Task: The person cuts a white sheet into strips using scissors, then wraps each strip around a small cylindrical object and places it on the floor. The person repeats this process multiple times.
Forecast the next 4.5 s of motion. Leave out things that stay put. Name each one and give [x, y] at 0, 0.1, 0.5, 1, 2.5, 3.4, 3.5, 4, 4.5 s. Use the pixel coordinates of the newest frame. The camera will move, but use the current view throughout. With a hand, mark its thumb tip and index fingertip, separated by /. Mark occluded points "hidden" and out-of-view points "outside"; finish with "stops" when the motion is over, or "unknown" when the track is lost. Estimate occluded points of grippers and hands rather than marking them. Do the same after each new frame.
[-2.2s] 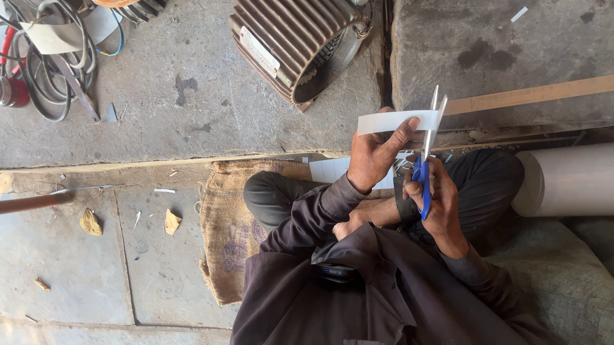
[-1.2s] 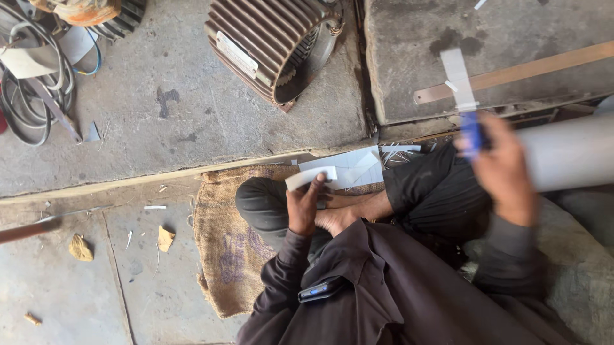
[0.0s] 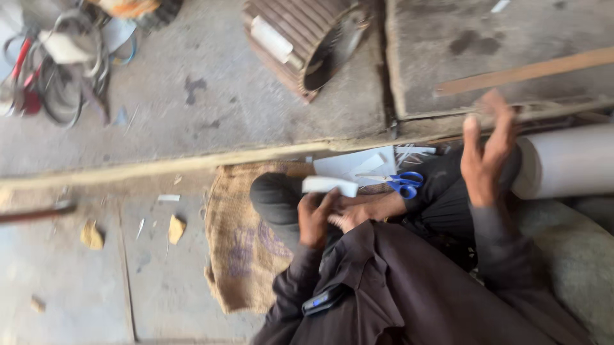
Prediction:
white plastic strip: [330, 186] [350, 183] [384, 184] [375, 179] [387, 176] [380, 167] [379, 159] [392, 183] [395, 186]
left hand: [338, 191]/[340, 193] [352, 191]/[352, 192] [376, 182]/[376, 172] [368, 163]/[369, 158] [385, 164]/[380, 155] [370, 157]/[368, 150] [363, 155]/[362, 148] [388, 171]/[388, 162] [386, 170]/[388, 163]
right hand: [457, 123]/[476, 103] [416, 154]/[417, 137] [381, 164]/[382, 154] [382, 160]/[382, 154] [393, 159]/[397, 152] [389, 179]/[392, 160] [398, 171]/[398, 160] [402, 164]/[401, 148] [400, 163]/[402, 157]

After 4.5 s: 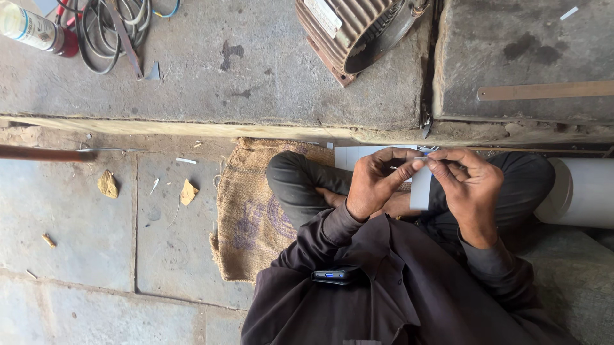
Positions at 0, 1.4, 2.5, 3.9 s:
left hand: [415, 166]/[417, 159] [421, 167]/[419, 158] [421, 170]/[424, 159] [430, 173]/[426, 160]
right hand: [430, 161]/[433, 155] [433, 165]/[436, 157] [436, 166]/[440, 159] [440, 169]/[445, 162]

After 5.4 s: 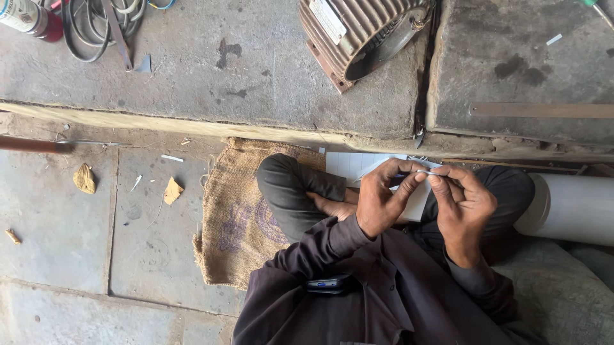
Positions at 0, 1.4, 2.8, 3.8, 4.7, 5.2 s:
white plastic strip: [417, 196] [396, 158] [448, 111] [450, 106] [455, 100] [453, 95]
long metal ruler: [543, 110] [543, 110] [564, 89] [559, 93] [573, 98] [575, 97]
left hand: [423, 176]/[422, 168] [413, 145]/[419, 133] [478, 147]/[475, 114] [470, 144]/[469, 109] [472, 137]/[471, 102] [448, 111]/[443, 84]
right hand: [433, 174]/[438, 168] [454, 153]/[460, 145] [486, 103]/[487, 103] [480, 113]/[482, 106] [484, 109]/[488, 106] [477, 103]/[486, 97]

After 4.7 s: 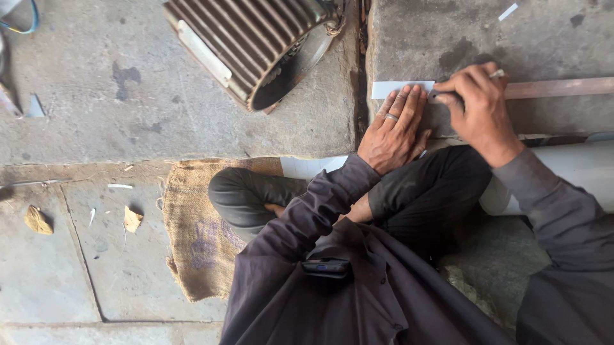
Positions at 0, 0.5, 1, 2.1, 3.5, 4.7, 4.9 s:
white plastic strip: [404, 89] [399, 88] [402, 139] hidden [404, 96] [405, 93] [408, 90]
long metal ruler: [530, 90] [532, 89] [532, 89] [547, 81] [527, 88] [526, 91] [533, 91]
left hand: [426, 130]/[421, 91] [393, 112]/[382, 83] [390, 146]/[389, 132] [431, 84]/[426, 64] [437, 137]/[431, 99] [435, 138]/[421, 89] [441, 132]/[427, 78]
right hand: [438, 94]/[443, 91] [429, 89]/[438, 82] [410, 149]/[422, 141] [442, 89]/[453, 64] [440, 85]/[443, 80] [435, 95]/[442, 93] [436, 93]/[445, 89]

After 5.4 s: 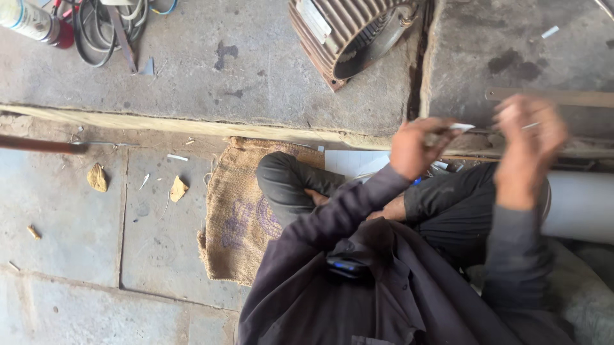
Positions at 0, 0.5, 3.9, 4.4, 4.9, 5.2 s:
white plastic strip: [459, 127] [422, 149] hidden hidden hidden hidden
left hand: [459, 135]/[460, 121] [415, 163]/[414, 144] [308, 101]/[298, 94] [315, 105]/[305, 100] [319, 104]/[308, 99] [322, 115]/[315, 102]
right hand: [506, 110]/[508, 108] [430, 158]/[433, 153] unknown

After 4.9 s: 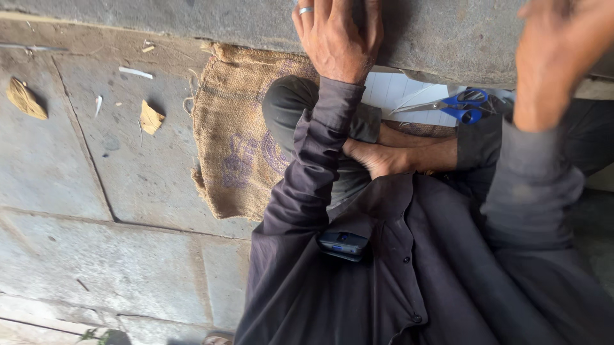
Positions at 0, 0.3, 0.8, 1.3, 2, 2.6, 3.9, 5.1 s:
white plastic strip: hidden hidden [498, 56] [502, 145] [497, 176] [476, 173] [455, 160] [473, 159]
left hand: outside [382, 24]/outside [441, 61]/[443, 23] [462, 150]/[480, 103] [467, 190]/[502, 137] [449, 183]/[463, 168] [445, 164]/[452, 155] [446, 173]/[457, 154]

